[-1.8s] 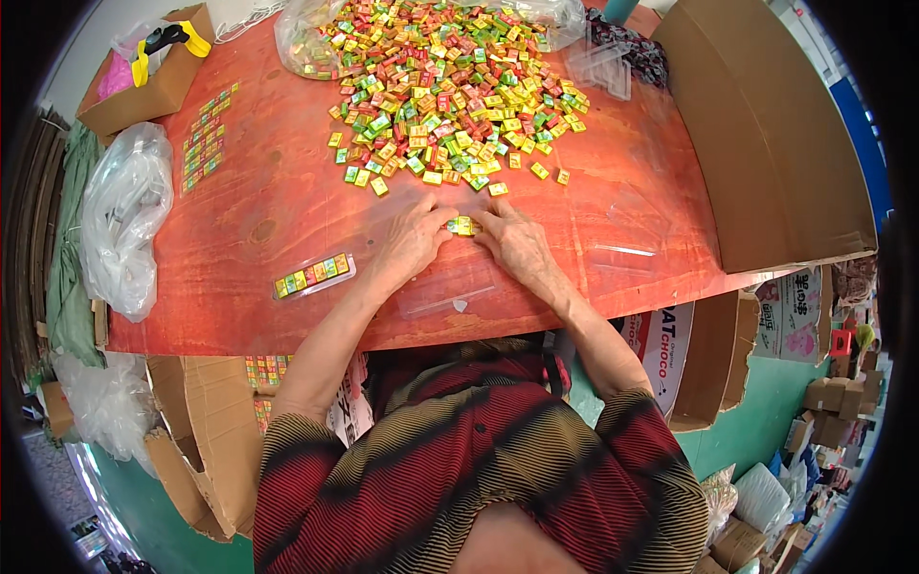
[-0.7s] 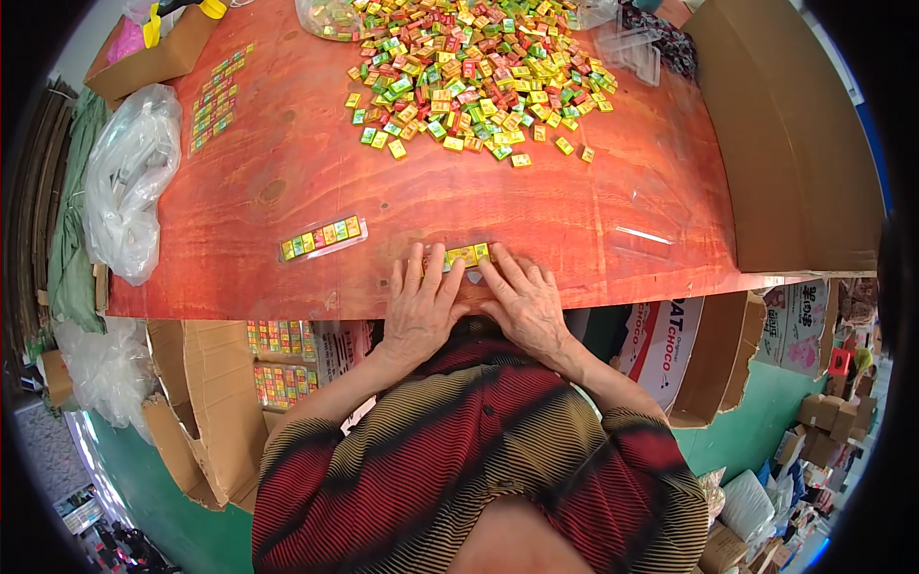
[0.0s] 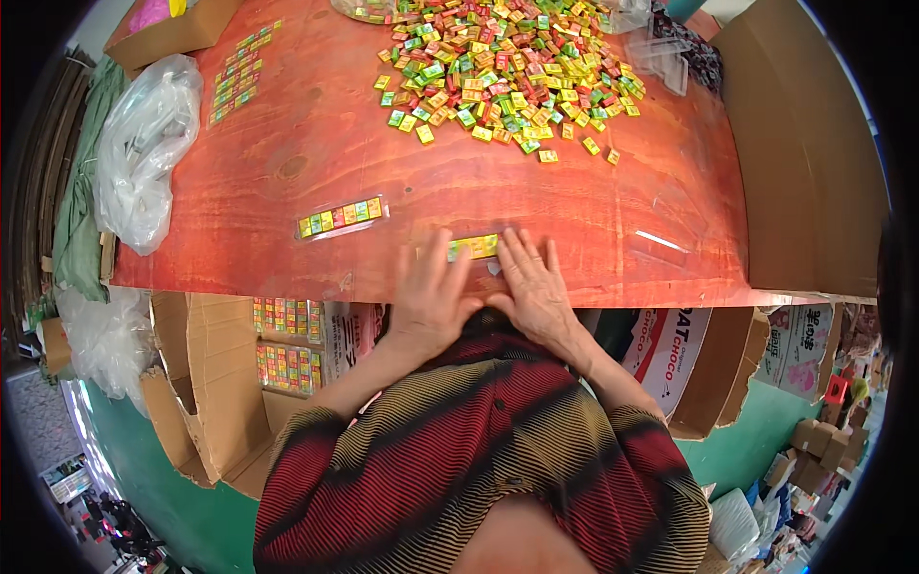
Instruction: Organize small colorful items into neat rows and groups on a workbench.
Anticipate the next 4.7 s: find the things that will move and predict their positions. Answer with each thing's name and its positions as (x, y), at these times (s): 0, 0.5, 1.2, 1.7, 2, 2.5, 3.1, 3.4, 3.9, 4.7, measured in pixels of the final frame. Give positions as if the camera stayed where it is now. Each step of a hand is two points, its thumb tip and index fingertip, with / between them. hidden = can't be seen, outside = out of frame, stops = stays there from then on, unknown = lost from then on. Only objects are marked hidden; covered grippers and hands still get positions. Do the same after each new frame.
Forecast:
clear tray of colorful candies: (340, 218) (341, 218) (287, 206) stops
clear tray of colorful candies: (459, 250) (382, 252) (311, 228) stops
clear tray of colorful candies: hidden hidden (578, 244) (507, 258) (491, 241) (484, 236) (476, 229) stops
empty clear plastic tray: (659, 248) (659, 248) (671, 217) (612, 197) (606, 211) (606, 211) (639, 218) (655, 200) stops
left hand: (474, 296)/(454, 244) (387, 258)/(361, 215) (444, 245)/(440, 208) (494, 257)/(504, 236) (463, 266)/(469, 247) unknown
right hand: (497, 298)/(503, 244) (564, 250)/(566, 221) (666, 219)/(677, 205) (608, 218)/(610, 207) (574, 247)/(581, 227) (545, 260)/(546, 250) (636, 213)/(636, 206) (505, 178)/(495, 156) (471, 174)/(464, 149) (491, 143)/(495, 128)

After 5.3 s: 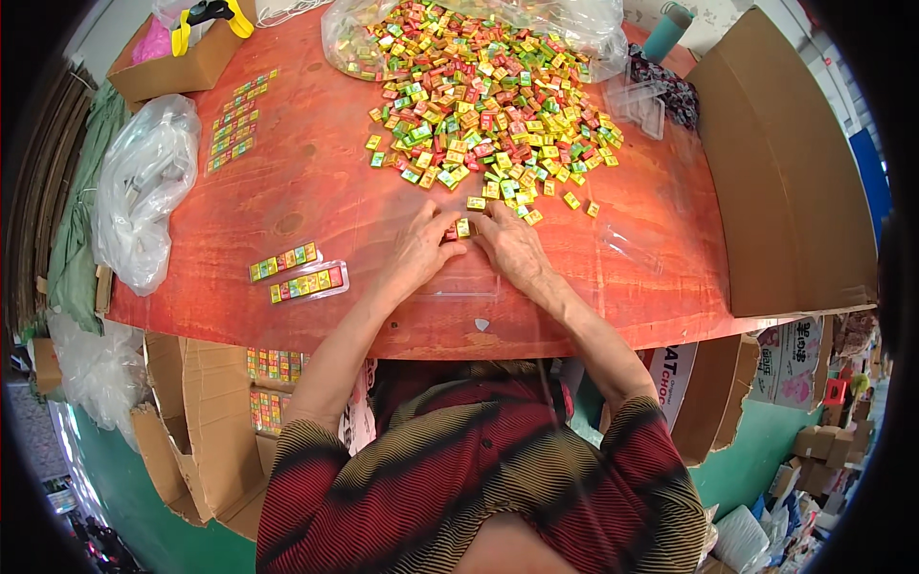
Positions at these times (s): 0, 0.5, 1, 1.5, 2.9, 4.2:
left hand: (463, 249)/(462, 218) (493, 251)/(498, 226) (472, 247)/(473, 223) (472, 250)/(473, 228) (482, 258)/(488, 226) (483, 252)/(491, 227)
right hand: (478, 244)/(473, 218) (516, 246)/(520, 225) (498, 232)/(508, 217) (475, 169)/(475, 166) (509, 250)/(504, 220) (514, 254)/(506, 229)

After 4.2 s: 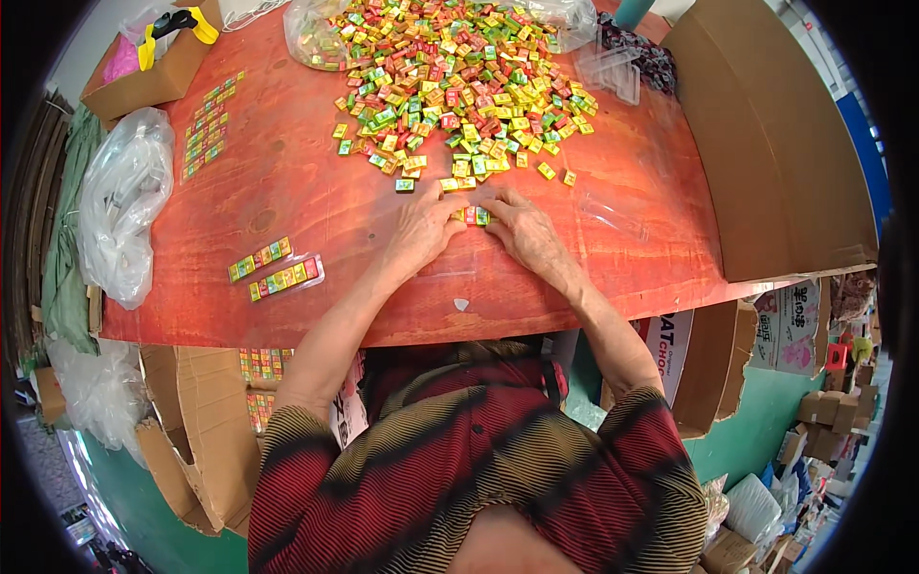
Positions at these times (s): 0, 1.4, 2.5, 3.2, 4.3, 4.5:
clear tray of colorful candies: (284, 278) (284, 278) (255, 264) (241, 258) stops
clear tray of colorful candies: (445, 270) (423, 261) (261, 288) (253, 280) stops
clear tray of colorful candies: hidden (525, 240) (481, 265) (474, 284) stops
left hand: (462, 232)/(469, 207) (432, 309)/(408, 262) (303, 277)/(276, 250) (438, 204)/(429, 170) (444, 204)/(426, 170) (446, 204)/(429, 171)
right hand: (494, 232)/(484, 208) (448, 313)/(463, 250) (486, 284)/(498, 246) (475, 191)/(469, 178) (433, 93)/(422, 70) (437, 104)/(432, 88)

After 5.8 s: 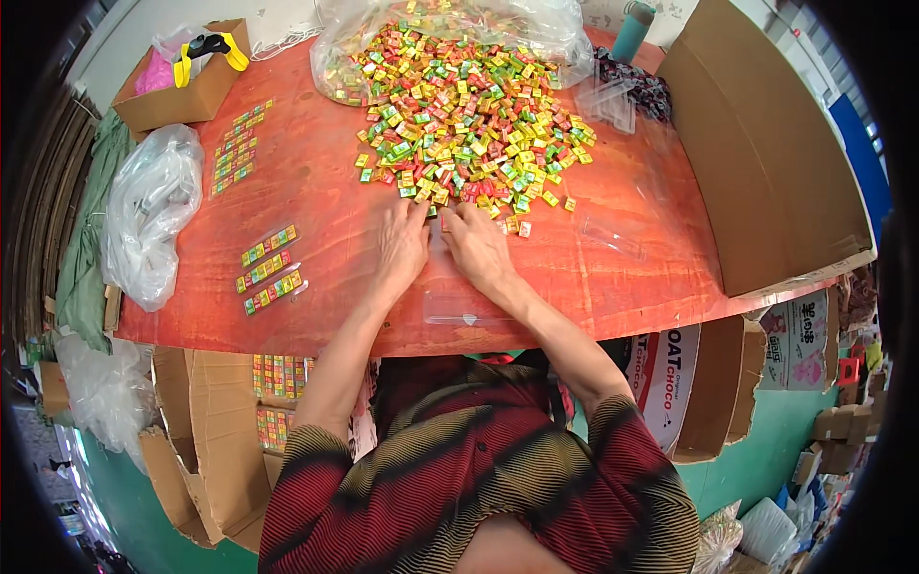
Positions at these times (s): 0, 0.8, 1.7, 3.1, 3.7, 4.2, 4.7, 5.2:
left hand: (425, 230)/(428, 206) (463, 268)/(458, 236) (486, 272)/(485, 253) (457, 274)/(453, 253) (468, 275)/(468, 250) (468, 279)/(469, 258) (478, 276)/(478, 255) (480, 274)/(479, 251)
right hand: (454, 237)/(450, 220) (500, 256)/(497, 235) (516, 266)/(505, 249) (483, 255)/(484, 231) (493, 229)/(495, 215) (513, 264)/(512, 247) (511, 269)/(504, 243) (541, 248)/(540, 233)

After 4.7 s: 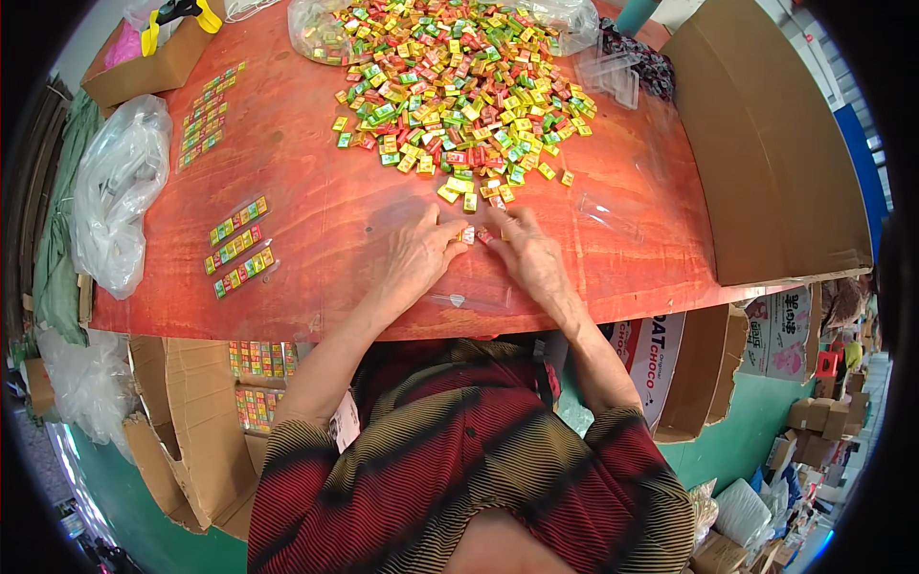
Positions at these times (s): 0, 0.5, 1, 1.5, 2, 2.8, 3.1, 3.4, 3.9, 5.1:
clear tray of colorful candies: (462, 293) (462, 293) (462, 293) (462, 293) (462, 293) (462, 293) (460, 287) (454, 280) (411, 270) (325, 274)
left hand: (465, 250)/(466, 228) (467, 249)/(467, 224) (474, 249)/(471, 220) (454, 251)/(451, 225) (458, 255)/(461, 224) (446, 262)/(452, 236) (449, 309)/(446, 278) (452, 333)/(436, 279) (443, 323)/(434, 271) (488, 307)/(487, 265)
right hand: (501, 244)/(494, 216) (533, 222)/(532, 206) (514, 188)/(515, 170) (477, 255)/(471, 225) (491, 255)/(486, 222) (484, 263)/(475, 236) (487, 314)/(489, 280) (472, 352)/(491, 288) (446, 327)/(459, 272) (633, 212)/(643, 202)

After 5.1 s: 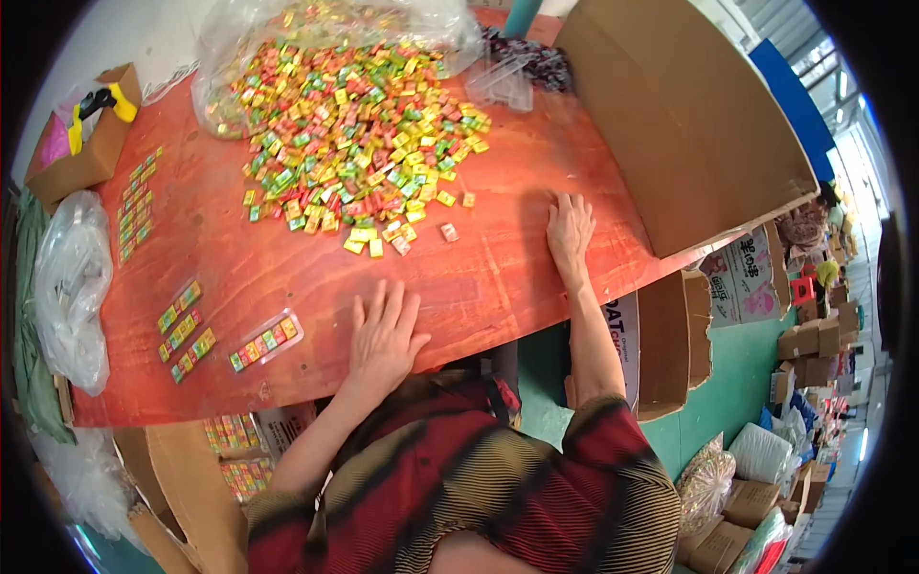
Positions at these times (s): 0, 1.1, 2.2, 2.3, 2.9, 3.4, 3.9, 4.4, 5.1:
clear tray of colorful candies: (179, 306) (179, 306) (152, 271) (147, 267) (135, 257) stops
clear tray of colorful candies: (179, 334) (179, 334) (154, 296) (148, 291) (132, 282) stops
clear tray of colorful candies: (194, 354) (194, 354) (162, 309) (156, 305) (137, 296) stops
clear tray of colorful candies: (266, 342) (221, 392) (159, 341) (152, 335) (133, 323) stops
empty clear plastic tray: (438, 294) (438, 294) (438, 294) (438, 294) (438, 294) (438, 294) (438, 294) (393, 315) (371, 333)
left hand: (425, 339)/(414, 300) (274, 370)/(236, 349) (204, 293)/(181, 271) (195, 289)/(175, 268) (198, 267)/(179, 242) (189, 285)/(169, 265) (238, 300)/(223, 275) (399, 352)/(390, 315) (373, 377)/(360, 343)
right hand: (554, 209)/(563, 196) (559, 230)/(558, 209) (571, 233)/(568, 214) (572, 234)/(569, 215) (574, 233)/(570, 213) (573, 237)/(571, 217) (559, 234)/(557, 213) (519, 242)/(514, 242) (520, 113)/(510, 92)

